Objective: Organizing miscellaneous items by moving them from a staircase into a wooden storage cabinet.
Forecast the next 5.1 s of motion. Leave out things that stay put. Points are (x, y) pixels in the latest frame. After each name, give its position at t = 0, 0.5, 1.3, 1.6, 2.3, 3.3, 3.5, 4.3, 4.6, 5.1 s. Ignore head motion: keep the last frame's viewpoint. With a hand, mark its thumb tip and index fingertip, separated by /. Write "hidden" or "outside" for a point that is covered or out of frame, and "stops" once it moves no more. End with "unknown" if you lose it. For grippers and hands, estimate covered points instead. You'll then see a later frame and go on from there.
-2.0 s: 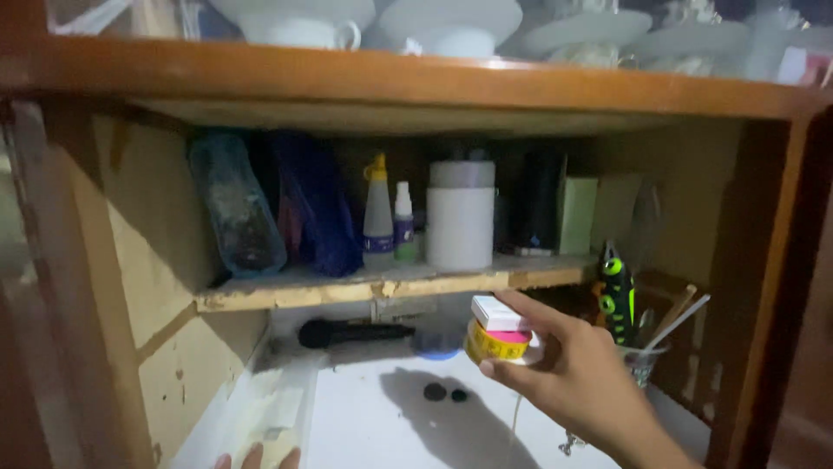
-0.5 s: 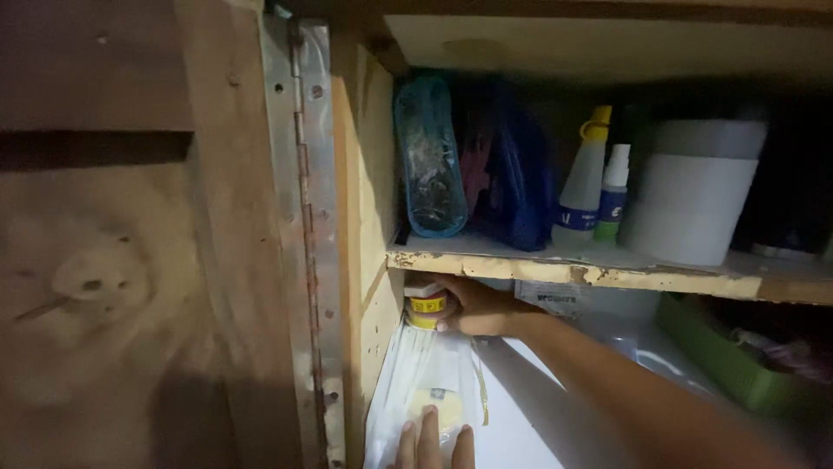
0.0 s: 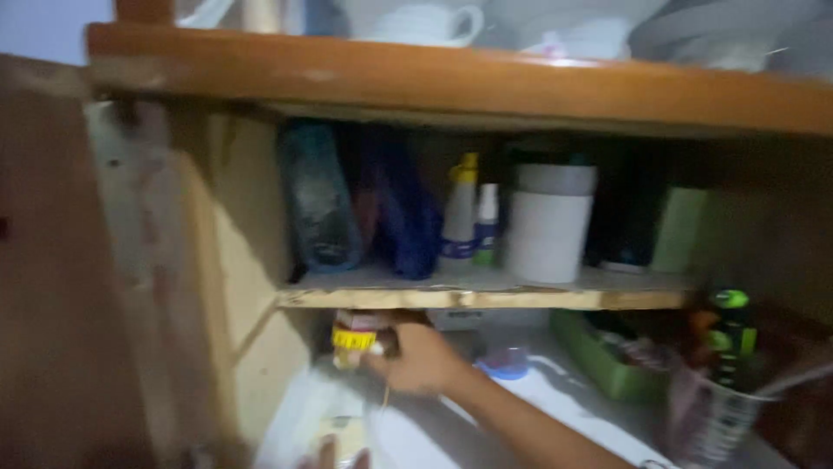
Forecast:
stack of yellow tape rolls and small white box: (358, 337) (655, 264) (629, 267) (615, 261) (604, 265) hidden hidden hidden hidden hidden
left hand: (362, 445)/(361, 438) (470, 442)/(471, 389) (619, 362)/(606, 298) (620, 359)/(609, 288) (616, 382)/(599, 312) unknown
right hand: (358, 368)/(366, 321) (645, 298)/(665, 249) (627, 297)/(657, 305) (610, 288)/(634, 260) (605, 301)/(626, 270) unknown

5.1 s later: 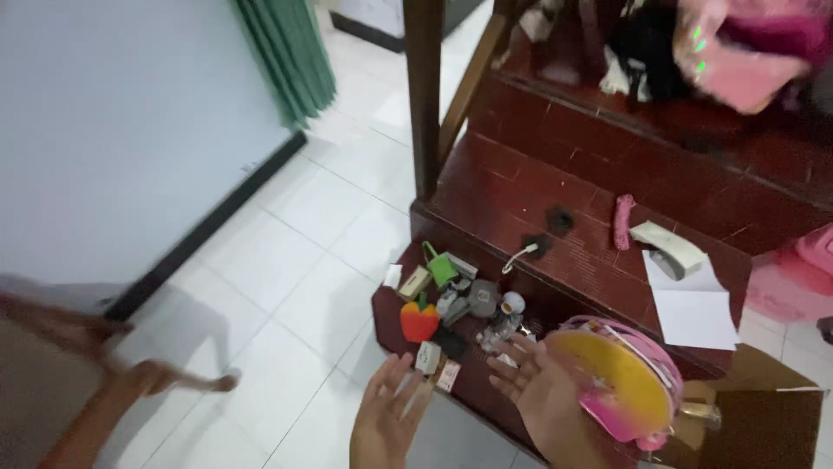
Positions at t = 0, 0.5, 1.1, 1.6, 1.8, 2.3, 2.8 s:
gray stapler: (452, 307) (454, 305) (463, 310) (467, 315) (486, 305) (449, 337) (442, 332)
left hand: (380, 388)/(392, 365) (420, 312)/(425, 308) (424, 328)/(430, 324) (457, 340)/(462, 333) (466, 323)/(472, 324) (445, 339)/(450, 335) (452, 325)/(450, 325)
right hand: (544, 347)/(515, 339) (448, 306)/(475, 304) (467, 316)/(480, 311) (485, 330)/(492, 320) (490, 336)/(499, 324) (511, 330)/(519, 325) (508, 303)/(520, 309)

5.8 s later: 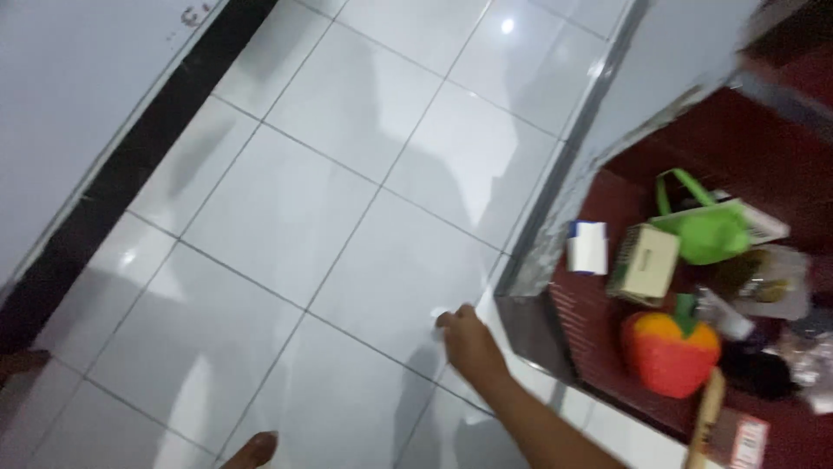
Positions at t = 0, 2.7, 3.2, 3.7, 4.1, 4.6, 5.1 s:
gray stapler: hidden hidden (675, 368) (657, 333) (675, 324) outside hidden
white light bulb socket: hidden (651, 386) (709, 345) (692, 307) (710, 297) outside hidden
cream cardboard box with slot: (644, 264) (644, 264) (644, 264) (657, 257) (650, 254) outside hidden
right hand: (449, 331)/(442, 324) (668, 408)/(667, 373) (714, 353)/(717, 345) (663, 282)/(713, 284) (666, 280)/(703, 278) outside unknown

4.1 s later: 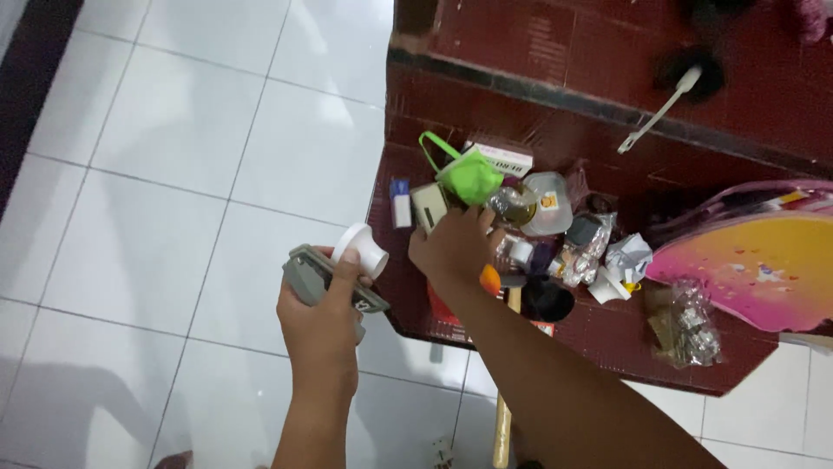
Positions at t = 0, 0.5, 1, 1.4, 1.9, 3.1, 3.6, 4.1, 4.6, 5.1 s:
gray stapler: (325, 283) (346, 282) hidden hidden hidden hidden hidden hidden hidden hidden
white light bulb socket: (361, 251) (392, 235) hidden hidden hidden hidden hidden hidden hidden hidden
cream cardboard box with slot: (431, 208) (482, 198) hidden hidden hidden hidden hidden hidden hidden hidden
left hand: (352, 251)/(339, 255) (376, 236)/(359, 237) unknown
right hand: (419, 232)/(454, 221) (462, 226)/(495, 174) unknown

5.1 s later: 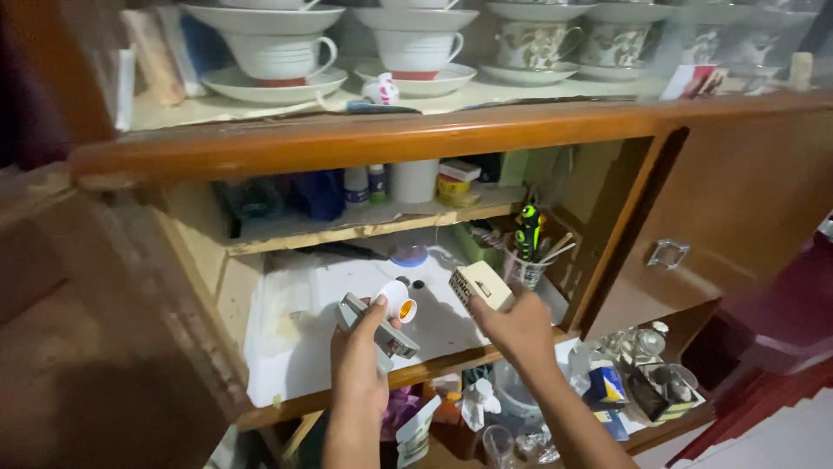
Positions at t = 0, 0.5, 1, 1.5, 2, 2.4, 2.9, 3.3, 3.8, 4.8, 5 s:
gray stapler: (376, 331) (378, 341) (337, 362) (358, 323) (367, 311) (365, 319) (364, 311) (370, 310) (394, 310) (463, 248) (456, 245)
white light bulb socket: (396, 301) (396, 316) (358, 333) (377, 294) (395, 289) (437, 266) hidden hidden hidden hidden hidden
cream cardboard box with slot: (480, 287) (467, 299) (453, 274) (442, 253) (433, 236) (433, 236) (433, 236) (433, 236) (433, 236) hidden hidden
left hand: (380, 303)/(377, 302) (384, 313)/(378, 313) (346, 337)/(341, 334) (362, 301)/(359, 296) (379, 296)/(376, 290) (368, 297)/(366, 291) (369, 289)/(368, 283) (338, 296)/(368, 282) (373, 288)/(381, 290) (410, 301)/(417, 298) (405, 303)/(411, 299)
right hand: (474, 302)/(499, 292) (456, 311)/(481, 306) (442, 243)/(444, 248) (440, 245)/(441, 244) (389, 310)/(398, 271) (431, 269)/(445, 257) (432, 213)/(435, 203) (429, 223)/(431, 212) (412, 328)/(406, 293) (450, 259)/(466, 258) (437, 273)/(451, 244)

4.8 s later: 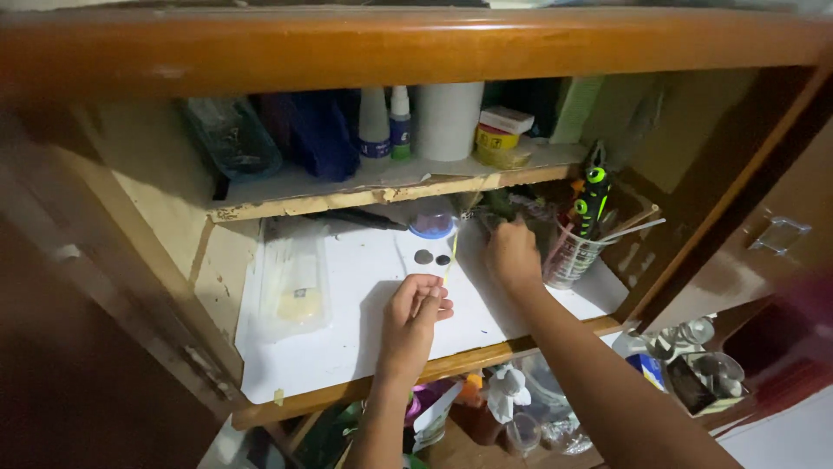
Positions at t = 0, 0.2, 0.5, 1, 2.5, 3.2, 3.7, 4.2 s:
left hand: (437, 291)/(443, 287) (430, 293)/(437, 287) (392, 289)/(403, 275) unknown
right hand: (480, 238)/(498, 237) (467, 256)/(485, 222) (455, 266)/(433, 260) outside unknown

